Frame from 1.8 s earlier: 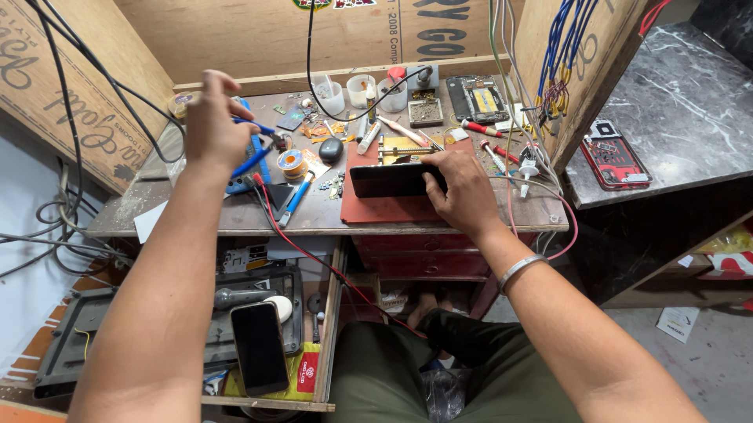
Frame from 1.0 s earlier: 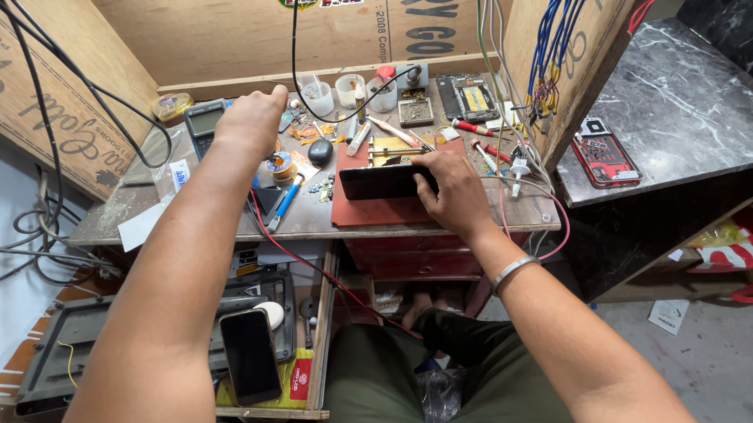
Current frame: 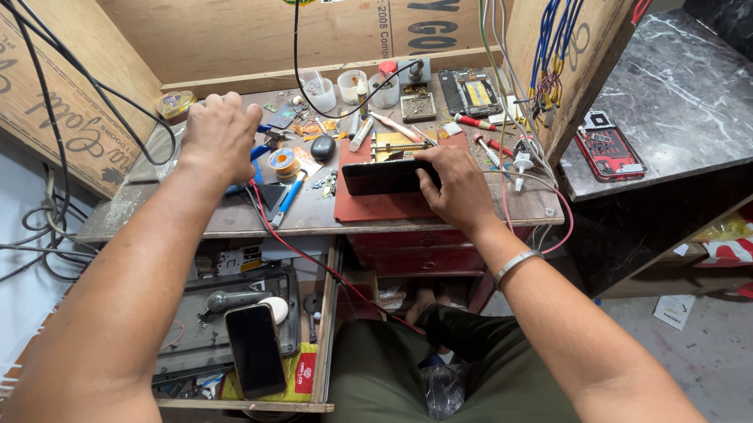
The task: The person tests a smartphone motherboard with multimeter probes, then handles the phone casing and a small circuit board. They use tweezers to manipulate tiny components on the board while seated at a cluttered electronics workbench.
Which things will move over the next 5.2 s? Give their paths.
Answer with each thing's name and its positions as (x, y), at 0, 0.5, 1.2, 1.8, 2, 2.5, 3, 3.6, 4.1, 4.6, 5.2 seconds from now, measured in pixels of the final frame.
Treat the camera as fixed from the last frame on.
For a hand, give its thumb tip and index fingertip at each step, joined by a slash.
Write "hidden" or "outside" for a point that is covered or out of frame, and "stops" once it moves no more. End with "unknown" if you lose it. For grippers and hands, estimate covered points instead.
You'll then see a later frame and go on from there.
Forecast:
blue-handled cutting pliers: (265, 141) (263, 147) (278, 153) (269, 142) stops
left hand: (253, 162)/(254, 111) (262, 124)/(273, 116) (286, 132)/(303, 118) (279, 136)/(304, 107) (330, 154)/(324, 133) (341, 164)/(337, 146) (352, 179)/(352, 155) stops

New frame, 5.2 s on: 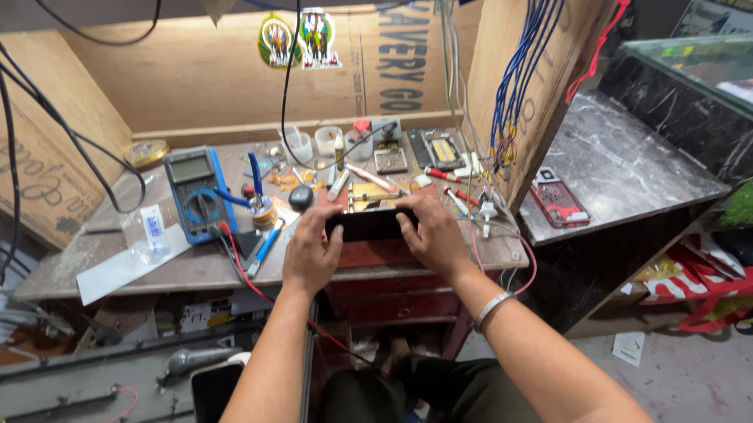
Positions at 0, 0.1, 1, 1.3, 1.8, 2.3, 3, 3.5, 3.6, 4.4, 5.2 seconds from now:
right hand: (400, 217)/(401, 204) (400, 217)/(401, 205) (421, 209)/(406, 198) (420, 210)/(406, 199) (416, 210)/(406, 201) (410, 211)/(404, 202) stops

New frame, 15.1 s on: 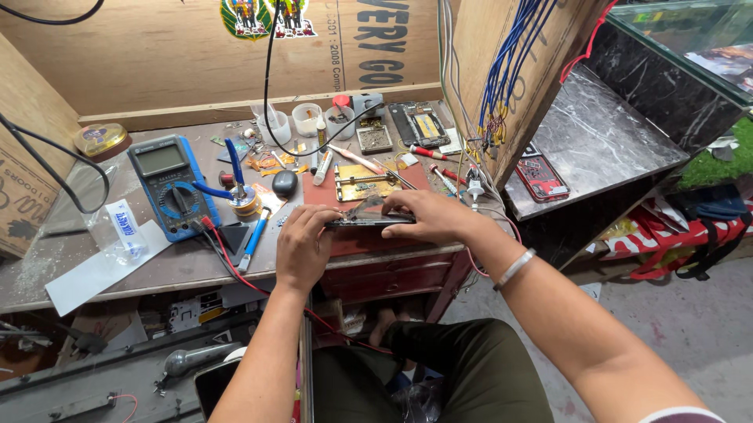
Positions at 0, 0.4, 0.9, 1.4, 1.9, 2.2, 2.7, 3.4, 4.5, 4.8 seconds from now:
opened smartphone with black screen: (369, 220) (366, 218) (376, 206) (430, 162) (434, 161) (436, 160) (448, 135) (430, 157) (437, 163) (437, 163)
metal tweezers: (402, 181) (402, 181) (402, 181) (402, 181) (402, 181) (402, 181) (402, 181) (402, 181) (402, 179) (405, 150)
left hand: (325, 232)/(335, 215) (329, 231)/(337, 216) (339, 228)/(330, 197) (338, 225)/(331, 203) (335, 226)/(332, 210) stops
right hand: (386, 236)/(389, 211) (380, 239)/(377, 211) (391, 236)/(414, 206) (422, 190)/(454, 178) (425, 180)/(454, 167) (426, 174)/(457, 161) (427, 134)/(439, 148) (413, 169)/(451, 150) (405, 191)/(407, 176) (414, 169)/(417, 153)

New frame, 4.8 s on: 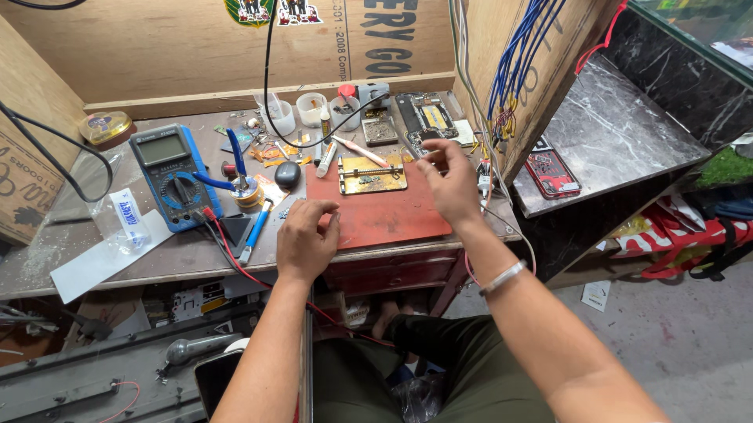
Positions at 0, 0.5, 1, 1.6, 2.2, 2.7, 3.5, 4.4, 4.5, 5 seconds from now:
metal tweezers: (409, 143) (448, 191) (451, 188) (451, 184) (448, 184) (427, 185) (435, 207) (423, 224) stops
small circuit board: (368, 180) (368, 180) (364, 183) (376, 198) (369, 221) (370, 222) (371, 227) stops
left hand: (336, 216)/(334, 209) (338, 210)/(336, 198) (369, 184)/(366, 171) (368, 205)/(363, 199) (359, 229)/(354, 208) (362, 228)/(354, 210) (365, 236)/(356, 226) stops
right hand: (418, 163)/(422, 147) (423, 183)/(425, 181) (429, 185)/(434, 171) (430, 182)/(433, 173) (428, 185)/(437, 172) (415, 196)/(415, 183) (401, 210)/(401, 202) (396, 231)/(397, 227) stops

